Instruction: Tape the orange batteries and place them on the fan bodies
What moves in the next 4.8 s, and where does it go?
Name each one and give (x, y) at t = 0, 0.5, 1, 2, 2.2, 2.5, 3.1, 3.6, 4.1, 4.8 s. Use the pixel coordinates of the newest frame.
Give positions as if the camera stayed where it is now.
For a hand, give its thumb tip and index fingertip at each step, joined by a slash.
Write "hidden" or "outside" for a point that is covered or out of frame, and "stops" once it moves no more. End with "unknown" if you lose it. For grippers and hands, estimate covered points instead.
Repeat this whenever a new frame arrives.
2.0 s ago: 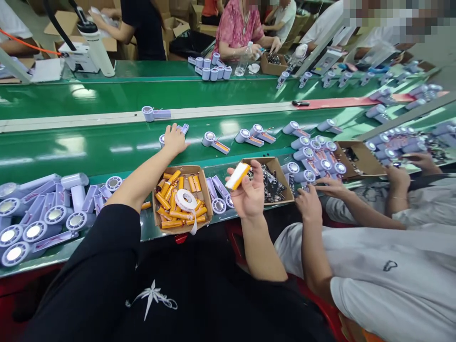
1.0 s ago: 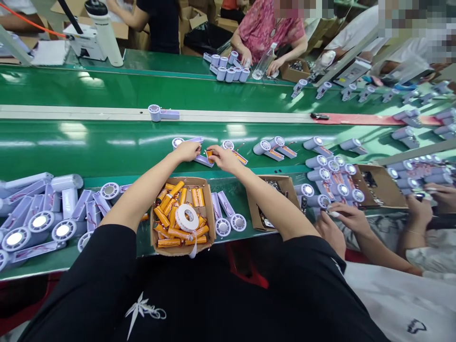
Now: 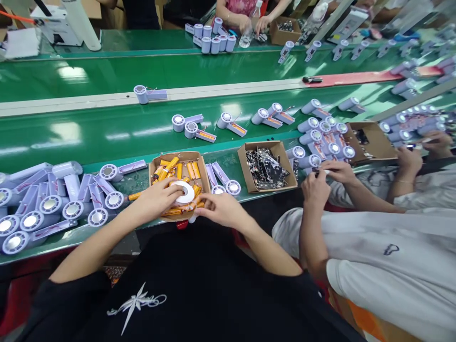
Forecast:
white tape roll: (182, 193) (174, 195) (161, 198) (176, 206) (178, 202) (182, 191) (176, 183) stops
orange battery: hidden hidden hidden (178, 246) (181, 239) (240, 185) (267, 156) (237, 119) (177, 136) (181, 136)
lavender fan body: (185, 122) (185, 122) (185, 122) (185, 122) (185, 122) (185, 122) (217, 113) (173, 140) stops
left hand: (175, 198)/(182, 195) (168, 206)/(173, 201) (156, 209)/(159, 205) (163, 214)/(174, 213) (169, 209)/(180, 205) (180, 201)/(184, 193) (206, 127)/(210, 121) (166, 147)/(169, 146) (182, 138)/(179, 140) (186, 133)/(185, 138)
right hand: (194, 210)/(196, 202) (184, 236)/(186, 239) (177, 206)/(175, 201) (186, 208)/(179, 188) (188, 205)/(186, 182) (235, 164)/(239, 157) (247, 180)/(252, 176) (213, 151)/(217, 136) (183, 146)/(183, 138) (183, 149)/(183, 145)

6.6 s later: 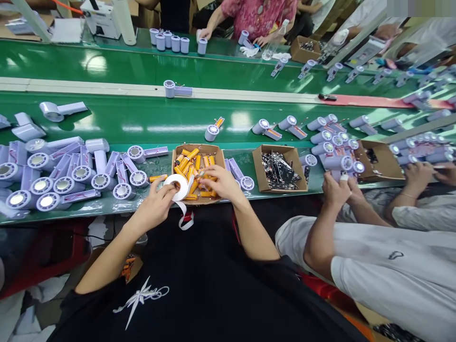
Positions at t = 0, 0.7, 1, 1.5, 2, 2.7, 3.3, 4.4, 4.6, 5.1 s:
white tape roll: (176, 186) (189, 187) (191, 184) (202, 180) (202, 180) (202, 180) (202, 180) (174, 174) (173, 175) (185, 179)
orange battery: hidden (217, 181) (226, 170) (237, 180) (221, 124) (185, 122) hidden (210, 131) stops
orange battery: hidden hidden hidden hidden hidden hidden hidden hidden (203, 148) (206, 168)
lavender fan body: (145, 153) (145, 153) (145, 153) (148, 153) (164, 144) (181, 134) (186, 131) (197, 130) stops
left hand: (168, 199)/(178, 191) (175, 199)/(192, 192) (194, 201)/(199, 191) (164, 162)/(164, 158) unknown
right hand: (198, 177)/(200, 178) (203, 192)/(200, 171) (216, 172)/(219, 156) (224, 188)/(223, 170) (214, 148)/(217, 133) (188, 134)/(185, 126) (190, 140)/(187, 134) (192, 154)/(185, 152) (198, 152)/(196, 144) (203, 175)/(195, 167)

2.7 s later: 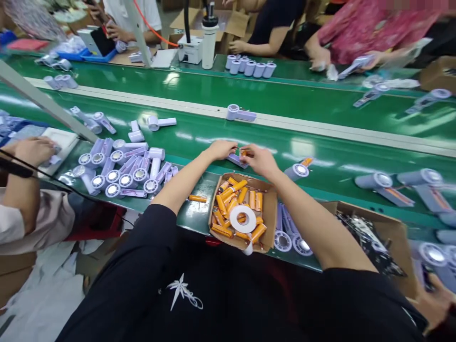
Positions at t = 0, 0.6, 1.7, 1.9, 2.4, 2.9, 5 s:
white tape roll: (243, 219) (243, 219) (214, 199) (213, 199) (224, 207) (228, 210) (239, 210)
orange battery: (244, 153) hidden (283, 186) stops
orange battery: hidden hidden hidden (261, 191) (269, 224) (286, 228) hidden
lavender fan body: (232, 157) (238, 156) (324, 178) stops
lavender fan body: (178, 184) (178, 184) (178, 184) (178, 184) (178, 184) (178, 184) (236, 157)
left hand: (233, 151)/(234, 151) (239, 149)/(239, 147) (210, 210)/(217, 208) (206, 211)/(216, 210) (214, 213)/(228, 217) (230, 226)/(235, 220) (238, 149)/(236, 152)
right hand: (240, 157)/(239, 149) (240, 165)/(237, 157) (238, 182)/(231, 176) (249, 187)/(247, 174) (248, 216)/(240, 202) (269, 207)/(266, 191) (234, 165)/(235, 160)

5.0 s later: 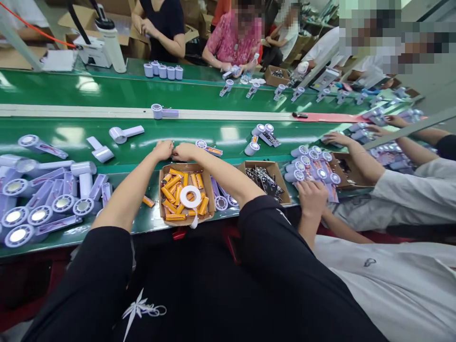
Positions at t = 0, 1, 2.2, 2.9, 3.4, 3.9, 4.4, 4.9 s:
white tape roll: (190, 197) (159, 191) (170, 215) (197, 221) (187, 193) stops
orange battery: hidden hidden (191, 222) (229, 177) (221, 196) (203, 142) (180, 145) (190, 150)
lavender fan body: (172, 152) (221, 155) stops
lavender fan body: (107, 207) (107, 207) (107, 207) (107, 207) (108, 203) (172, 150) (176, 150) (182, 147)
left hand: (173, 145)/(174, 148) (154, 204)/(164, 198) (158, 221)/(174, 223) (194, 220)/(199, 213) (121, 215)/(106, 210) (164, 155)/(169, 153) (174, 147)/(174, 148) (185, 165)/(186, 162)
right hand: (174, 159)/(174, 155) (185, 229)/(187, 229) (192, 213)/(181, 198) (228, 172)/(230, 166) (227, 197)/(236, 186) (203, 159)/(208, 145) (181, 153)/(178, 148) (192, 164)/(191, 165)

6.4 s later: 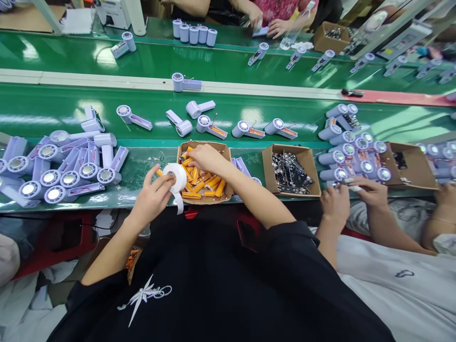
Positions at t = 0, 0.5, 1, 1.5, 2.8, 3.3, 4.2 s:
white tape roll: (174, 177) (186, 182) (194, 183) (210, 196) (200, 172) stops
orange battery: hidden (224, 168) (214, 180) (252, 156) (301, 86) (247, 88) (244, 102)
lavender fan body: (199, 108) (199, 108) (199, 108) (199, 108) (228, 98) (232, 99) (237, 103)
left hand: (167, 189)/(178, 183) (172, 189)/(186, 187) (179, 188)/(192, 189) (203, 199)/(210, 196) (213, 110)/(220, 110) (222, 111)/(223, 113) (236, 105)/(235, 105)
right hand: (192, 161)/(190, 157) (214, 170)/(205, 157) (205, 187)/(203, 182) (241, 159)/(239, 145) (279, 114)/(288, 99) (240, 102)/(240, 91) (241, 113)/(240, 106)

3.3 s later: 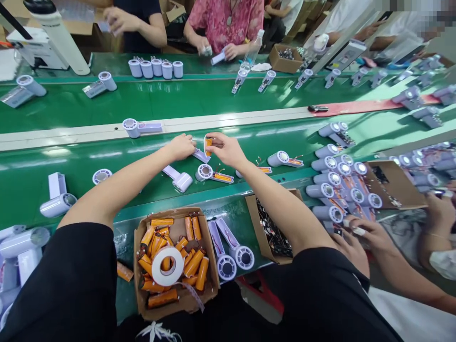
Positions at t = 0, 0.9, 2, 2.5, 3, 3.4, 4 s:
white tape roll: (167, 266) (167, 266) (168, 269) (121, 307) (125, 316) (138, 335) outside
orange battery: (209, 145) (211, 151) (227, 180) stops
lavender fan body: (195, 152) (203, 152) (218, 174) stops
left hand: (190, 155)/(193, 155) (205, 146)/(204, 144) (172, 276)/(176, 263) (130, 317)/(130, 313) (129, 322)/(133, 322) outside/(145, 335) outside/(151, 335)
right hand: (206, 150)/(204, 138) (211, 156)/(209, 148) (204, 277)/(210, 263) outside (160, 275)/(161, 252) outside/(160, 285) outside/(162, 296)

